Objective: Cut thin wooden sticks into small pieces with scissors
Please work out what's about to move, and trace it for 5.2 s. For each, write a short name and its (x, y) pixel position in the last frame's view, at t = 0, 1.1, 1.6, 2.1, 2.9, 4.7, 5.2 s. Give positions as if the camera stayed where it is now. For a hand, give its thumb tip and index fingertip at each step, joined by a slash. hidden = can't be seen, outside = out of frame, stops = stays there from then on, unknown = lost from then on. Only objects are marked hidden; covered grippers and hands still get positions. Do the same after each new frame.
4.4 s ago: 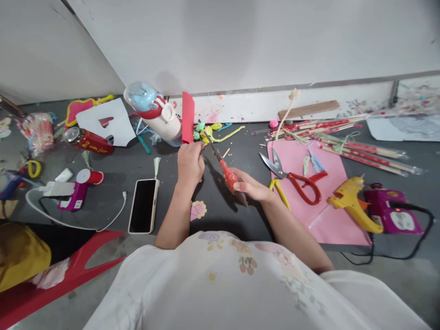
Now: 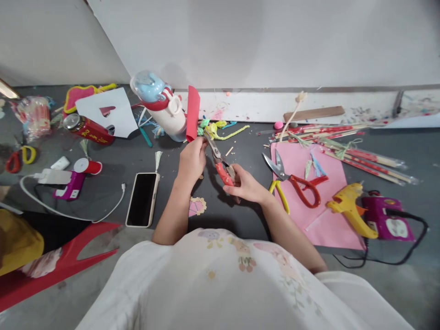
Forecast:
red-handled metal snips: (221, 166) (226, 168) (226, 168) (224, 168) (219, 170) (231, 159) (224, 164)
thin wooden stick: (206, 139) (206, 144) (205, 145) (205, 145) (197, 150) hidden (209, 139)
left hand: (204, 145)/(208, 147) (205, 146)/(203, 155) (206, 146)/(203, 155) (205, 146)/(204, 154) (205, 148)/(206, 156) (233, 160)/(229, 173) (210, 145)/(211, 142)
right hand: (222, 189)/(231, 178) (233, 185)/(229, 185) (236, 185)/(228, 183) (230, 187)/(228, 184) (225, 195)/(232, 177) unknown

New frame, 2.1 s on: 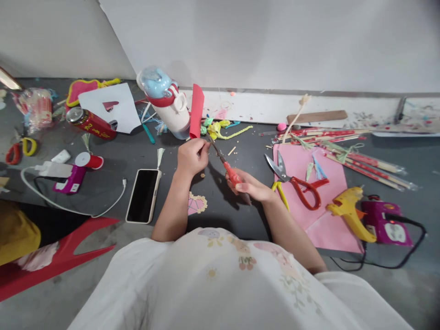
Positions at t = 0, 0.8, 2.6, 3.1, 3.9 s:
red-handled metal snips: (227, 167) (221, 168) (234, 158) (227, 163) (224, 165)
thin wooden stick: (208, 143) (201, 148) hidden (212, 137) (207, 141)
left hand: (208, 144)/(207, 152) (208, 146)/(209, 154) (236, 159)/(231, 172) (213, 143)/(214, 141) (206, 146)/(208, 152)
right hand: (233, 185)/(230, 183) (227, 194)/(234, 176) unknown

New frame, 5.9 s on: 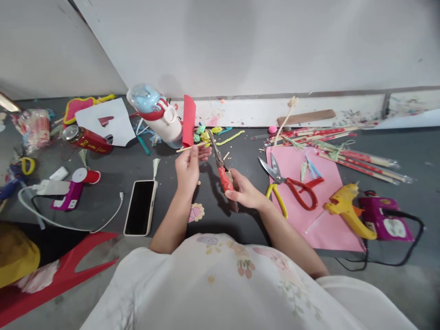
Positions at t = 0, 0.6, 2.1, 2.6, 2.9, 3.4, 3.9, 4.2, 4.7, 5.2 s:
red-handled metal snips: (222, 169) (229, 163) (222, 167) (224, 170) (231, 160) (220, 163) (217, 168) (217, 167) (227, 161) (225, 159)
thin wooden stick: (190, 147) (201, 164) (205, 138) (206, 146) (204, 145) (199, 148) (206, 151) (205, 149) (202, 150) (216, 163)
left hand: (196, 145)/(205, 145) (235, 175)/(236, 167) (207, 153)/(208, 143) (203, 150)/(206, 148) (201, 149)/(206, 145) (201, 151)/(204, 147) (207, 156)/(211, 146) (204, 155)/(207, 145) (206, 153)/(209, 157) (228, 167)/(221, 172)
right hand: (222, 192)/(228, 184) (228, 181)/(225, 170) (222, 188)/(230, 180) (227, 186)/(225, 183) (234, 178)/(229, 178) (222, 182)/(231, 172) (221, 181)/(231, 174) (222, 180)/(232, 175) (231, 172)/(232, 175) (233, 171)/(230, 170)

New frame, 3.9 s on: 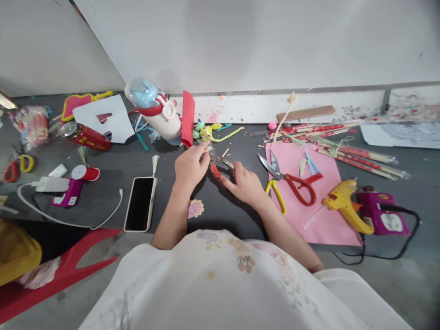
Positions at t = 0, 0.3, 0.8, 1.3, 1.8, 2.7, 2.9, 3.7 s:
red-handled metal snips: (217, 164) (217, 163) (226, 157) (224, 155) (226, 157) (216, 169) stops
thin wooden stick: (206, 147) (204, 145) (201, 146) (215, 159) (199, 148) (202, 155) stops
left hand: (207, 152)/(210, 142) (203, 151)/(206, 142) (205, 148)/(208, 153) (228, 163)/(220, 168) (199, 144)/(210, 153) (207, 152)/(211, 154) stops
right hand: (221, 177)/(230, 170) (221, 176)/(231, 171) (230, 168)/(231, 171) (232, 167)/(230, 166) (225, 174)/(232, 168) (218, 187)/(227, 178) (218, 186)/(228, 178) (222, 181)/(225, 178)

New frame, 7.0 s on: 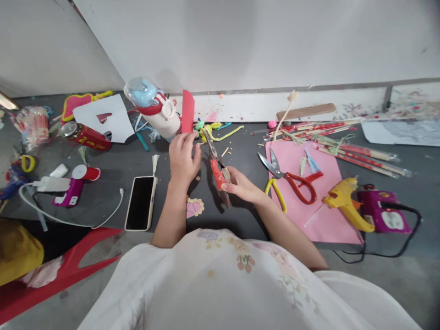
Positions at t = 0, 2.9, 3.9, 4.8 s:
red-handled metal snips: hidden (227, 158) hidden (214, 171)
thin wooden stick: (195, 139) hidden (204, 139) (198, 152)
left hand: (199, 146)/(200, 140) (238, 167)/(238, 159) (209, 147)/(204, 141) (199, 152)/(201, 157)

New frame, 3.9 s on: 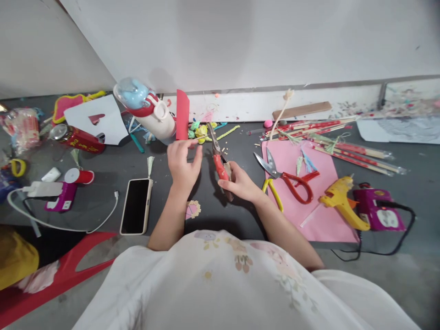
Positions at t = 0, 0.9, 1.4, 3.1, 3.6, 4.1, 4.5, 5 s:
red-handled metal snips: hidden (210, 173) (210, 173) (209, 173) (220, 159) (220, 158) (220, 161) (213, 166)
thin wooden stick: (199, 140) (192, 154) (193, 154) hidden hidden hidden hidden (196, 140)
left hand: (203, 149)/(198, 142) (193, 154)/(196, 158) (194, 154)/(197, 156) (193, 156)/(193, 164) (230, 164)/(231, 160) (229, 166)/(229, 161) (231, 165)/(229, 163) (197, 148)/(199, 143)

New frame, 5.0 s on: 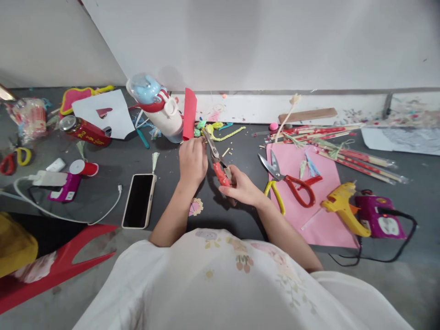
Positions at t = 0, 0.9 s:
left hand: (204, 146)/(206, 141) (197, 147)/(202, 150)

